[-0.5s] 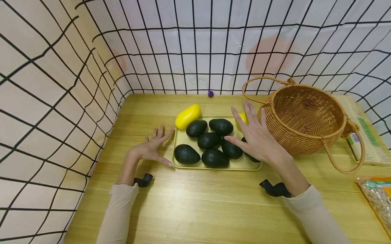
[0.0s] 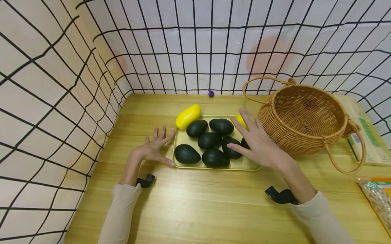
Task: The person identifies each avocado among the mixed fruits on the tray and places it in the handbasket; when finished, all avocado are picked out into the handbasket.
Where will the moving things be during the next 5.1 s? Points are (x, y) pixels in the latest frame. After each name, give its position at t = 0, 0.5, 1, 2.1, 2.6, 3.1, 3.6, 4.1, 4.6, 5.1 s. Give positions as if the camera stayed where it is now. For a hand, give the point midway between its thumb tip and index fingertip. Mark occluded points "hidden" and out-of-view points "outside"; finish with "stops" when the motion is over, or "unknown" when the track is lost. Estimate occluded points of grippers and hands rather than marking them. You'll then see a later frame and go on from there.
dark green avocado: (248, 145) (248, 145) (248, 145) (252, 147) (253, 149) (256, 150) (280, 131) (312, 107) (303, 112) (301, 114)
right hand: (232, 131) (245, 143) (250, 148) (250, 147) (251, 149) (255, 151) (284, 136) (313, 107) (302, 110) (301, 110)

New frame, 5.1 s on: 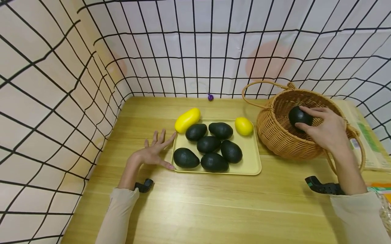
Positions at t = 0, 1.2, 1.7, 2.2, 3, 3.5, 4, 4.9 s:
dark green avocado: (301, 118) (286, 128) stops
dark green avocado: (231, 152) (231, 152) (231, 152) (231, 152) (233, 152) (241, 148) (273, 125) (314, 110)
right hand: (300, 114) (242, 143) (232, 149) (230, 152) (231, 153) (241, 150) (275, 129) (315, 110)

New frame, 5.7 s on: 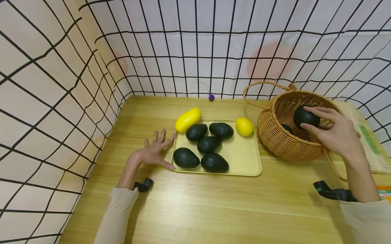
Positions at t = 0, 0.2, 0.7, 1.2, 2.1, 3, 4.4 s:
dark green avocado: (307, 118) (306, 119) (306, 119) (308, 123) (285, 121) stops
dark green avocado: (214, 163) (214, 163) (214, 163) (214, 163) (214, 163) (214, 163) (270, 123)
right hand: (305, 116) (305, 117) (304, 117) (300, 116) (220, 154) (212, 165) (270, 129)

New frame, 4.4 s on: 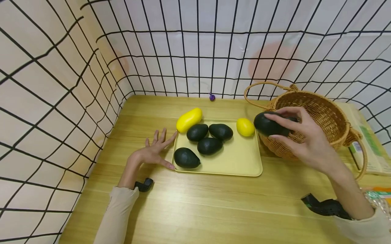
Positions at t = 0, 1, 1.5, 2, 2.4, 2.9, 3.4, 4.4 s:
dark green avocado: (271, 124) (316, 111) (313, 113) (307, 132) stops
right hand: (271, 130) (315, 109) (314, 110) (312, 109) (298, 107) (246, 119) (220, 129) (218, 131)

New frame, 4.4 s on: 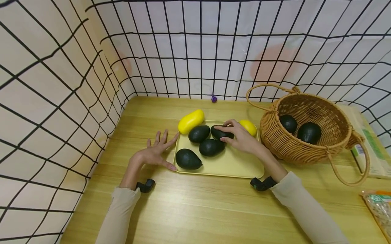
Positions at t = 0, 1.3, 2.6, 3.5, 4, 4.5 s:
dark green avocado: (222, 133) (256, 110) (318, 117) (306, 126) (314, 132) (314, 132)
right hand: (220, 133) (256, 111) (317, 117) (316, 116) (301, 114) (240, 129)

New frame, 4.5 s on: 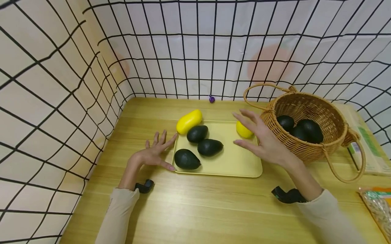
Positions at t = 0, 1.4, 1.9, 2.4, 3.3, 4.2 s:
dark green avocado: (210, 147) (210, 148) (210, 148) (215, 146) (272, 117) (316, 112)
right hand: (237, 128) (208, 150) (208, 151) (213, 149) (270, 119) (316, 110)

